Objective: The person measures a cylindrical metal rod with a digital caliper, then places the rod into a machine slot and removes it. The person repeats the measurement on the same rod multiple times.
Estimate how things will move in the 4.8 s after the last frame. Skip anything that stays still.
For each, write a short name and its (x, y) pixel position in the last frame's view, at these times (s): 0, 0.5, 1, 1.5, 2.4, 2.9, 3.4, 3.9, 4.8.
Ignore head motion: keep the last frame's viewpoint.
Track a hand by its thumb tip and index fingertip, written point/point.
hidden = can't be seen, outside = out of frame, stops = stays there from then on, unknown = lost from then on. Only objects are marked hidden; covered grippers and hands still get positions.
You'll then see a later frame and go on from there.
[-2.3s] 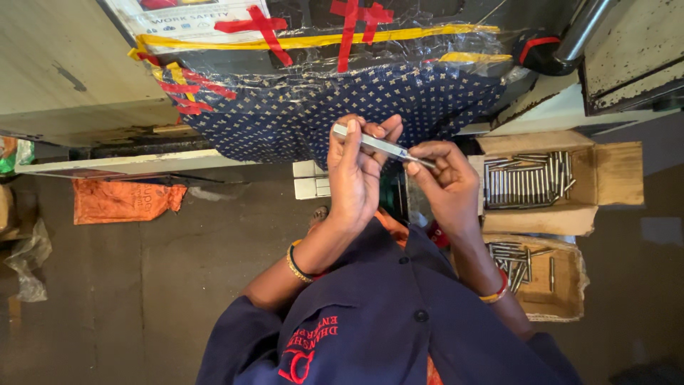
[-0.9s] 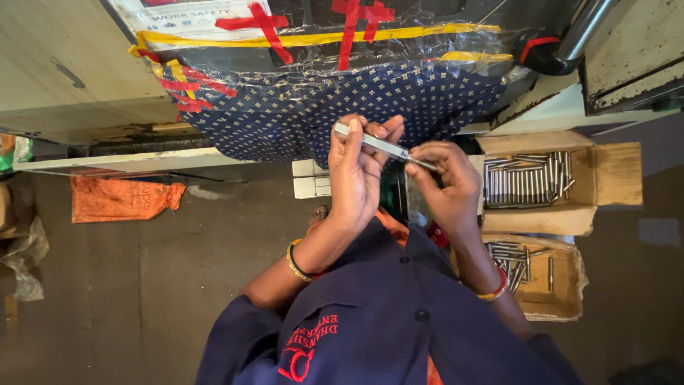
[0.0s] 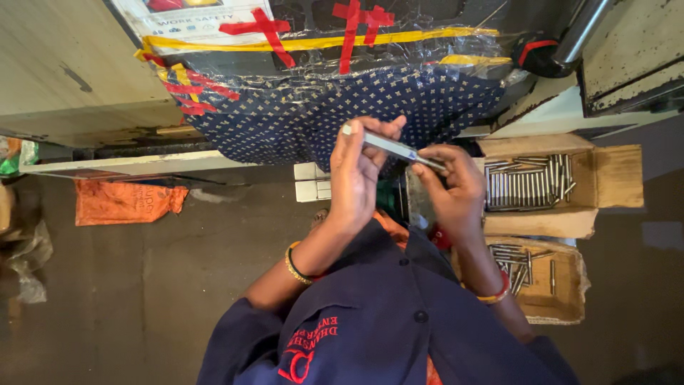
silver hexagonal gauge tool: (381, 143) (400, 153) (397, 152) (395, 150) (397, 154) (391, 149) stops
cylindrical metal rod: (432, 164) (453, 171) (446, 158) stops
left hand: (352, 127)/(376, 130) (369, 134)/(396, 143) (365, 137)/(390, 145) (362, 137)/(387, 142) (362, 137)/(388, 144) (356, 132)/(384, 141) stops
right hand: (416, 166)/(425, 151) (436, 169)/(449, 161) (444, 154)/(445, 145) (434, 166)/(437, 149) (440, 163)/(441, 148) (437, 166)/(444, 148) (447, 153)/(440, 148) (437, 169)/(447, 149) (443, 157)/(437, 152)

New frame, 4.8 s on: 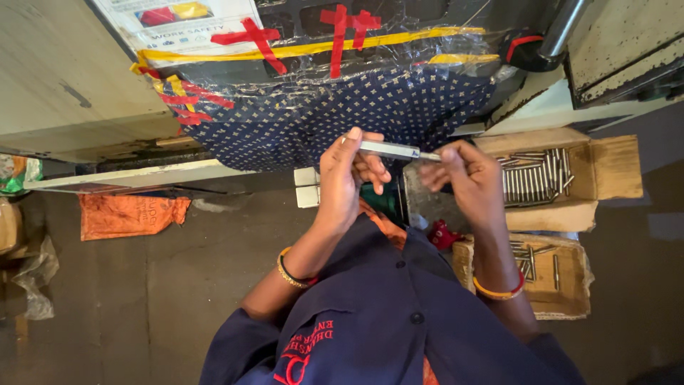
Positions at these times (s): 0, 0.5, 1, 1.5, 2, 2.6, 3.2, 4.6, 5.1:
right hand: (438, 156)/(431, 152) (428, 170)/(430, 153) (437, 154)/(428, 151) (428, 168)/(432, 153) (441, 154)/(439, 143) (439, 155)/(436, 148) (435, 162)/(433, 153) (445, 159)/(442, 151) (442, 165)/(449, 148)

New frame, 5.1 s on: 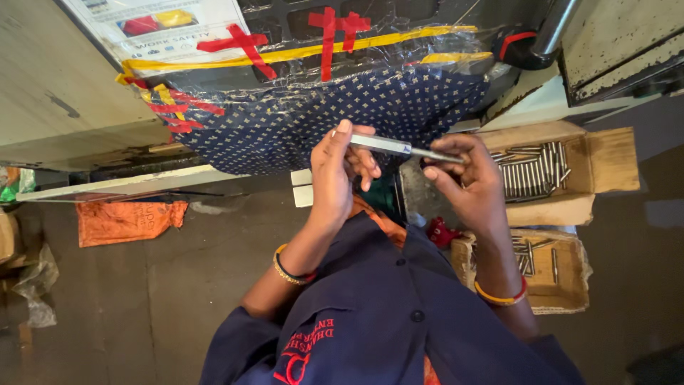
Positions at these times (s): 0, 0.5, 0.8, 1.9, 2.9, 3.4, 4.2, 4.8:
silver hexagonal gauge tool: (377, 143) (378, 144) (377, 143) (370, 145) (371, 150) (366, 148) stops
left hand: (339, 126)/(369, 133) (339, 125)/(370, 134) (337, 124)/(368, 133) (329, 127)/(361, 134) (330, 131)/(361, 138) (328, 130)/(359, 136) (323, 132)/(354, 139) (322, 133)/(354, 140)

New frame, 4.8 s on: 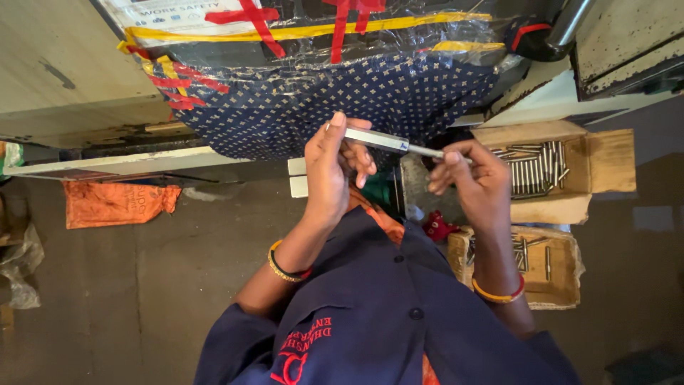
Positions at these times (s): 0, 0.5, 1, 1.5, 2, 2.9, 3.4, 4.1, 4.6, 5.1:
silver hexagonal gauge tool: (374, 139) (374, 139) (378, 139) (381, 137) (392, 141) (391, 136) (395, 137) (396, 136) (397, 138) (405, 135)
cylindrical metal rod: (440, 155) (441, 157) (446, 156) (448, 155) (457, 163) (459, 157) (461, 160) (461, 158) (462, 162) (468, 160)
left hand: (332, 118)/(363, 127) (333, 119)/(364, 127) (338, 117)/(369, 127) (340, 115)/(372, 125) (353, 117)/(384, 128) (351, 112)/(383, 124) (355, 113)/(388, 126) (356, 114)/(387, 125) (357, 115)/(388, 126) (367, 109)/(396, 122)
right hand: (445, 157)/(440, 149) (441, 164)/(446, 144) (448, 159)/(447, 143) (453, 164)/(457, 144) (457, 167)/(460, 148) (463, 165)/(466, 150) (470, 159)/(462, 163) (470, 171)/(471, 156) (466, 162)/(463, 157) (479, 158)/(473, 156)

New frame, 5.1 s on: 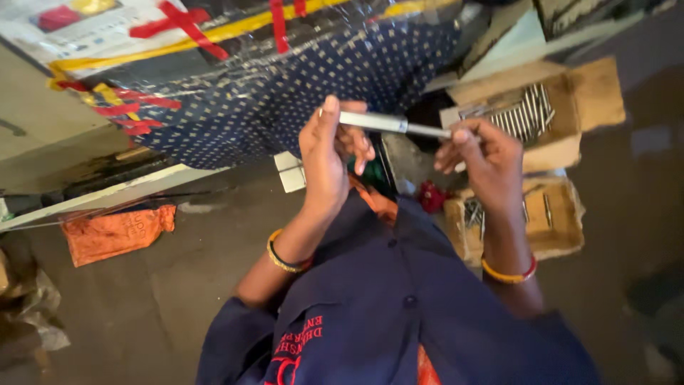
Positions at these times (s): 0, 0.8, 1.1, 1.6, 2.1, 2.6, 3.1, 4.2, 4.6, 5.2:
silver hexagonal gauge tool: (370, 121) (420, 141) (391, 132) (350, 141) (325, 151) (324, 144) (312, 138) (312, 147) (306, 168) (271, 158)
cylindrical metal rod: (442, 134) (488, 163) (511, 168) hidden hidden hidden hidden hidden hidden hidden
black cloth rag: (430, 111) (430, 111) (430, 111) (430, 111) (430, 111) (448, 105) (501, 96) (440, 107) (433, 122) (433, 122)
left hand: (324, 102)/(359, 109) (388, 115)/(416, 127) (357, 114)/(386, 122) (319, 126)/(348, 133) (291, 137)/(321, 142) (292, 131)/(321, 136) (276, 125)/(308, 129) (280, 132)/(310, 139) (276, 125)/(298, 156) (235, 122)/(261, 143)
right hand: (453, 130)/(447, 129) (503, 152)/(489, 170) (510, 174)/(516, 171) (445, 174)/(454, 154) (442, 142)/(440, 134) (437, 129)/(459, 89) (497, 110)/(517, 85) (422, 134)/(430, 107) (470, 119)/(474, 116) (462, 130)/(469, 131)

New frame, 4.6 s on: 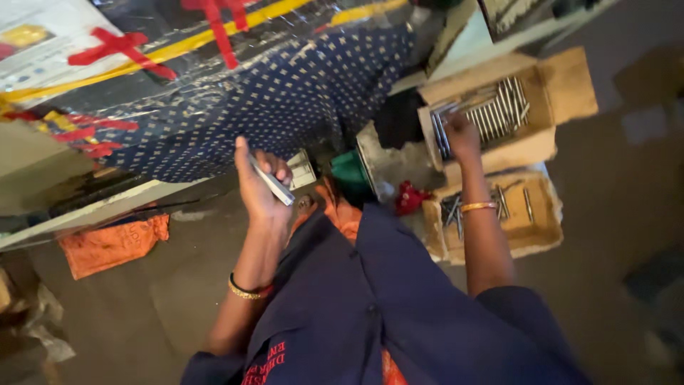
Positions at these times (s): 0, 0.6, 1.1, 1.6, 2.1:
silver hexagonal gauge tool: (271, 182) (234, 175) (353, 161) (386, 168) (422, 176)
cylindrical metal rod: hidden hidden (452, 133) (445, 169) hidden
left hand: (234, 143)/(260, 172) (192, 143)/(221, 162) (361, 145)/(363, 148) (418, 144)/(428, 148) (350, 140)/(357, 143)
right hand: (442, 118)/(446, 115) (435, 130)/(442, 131) (447, 138)/(450, 135) (444, 160)/(444, 160) (456, 136)/(460, 132)

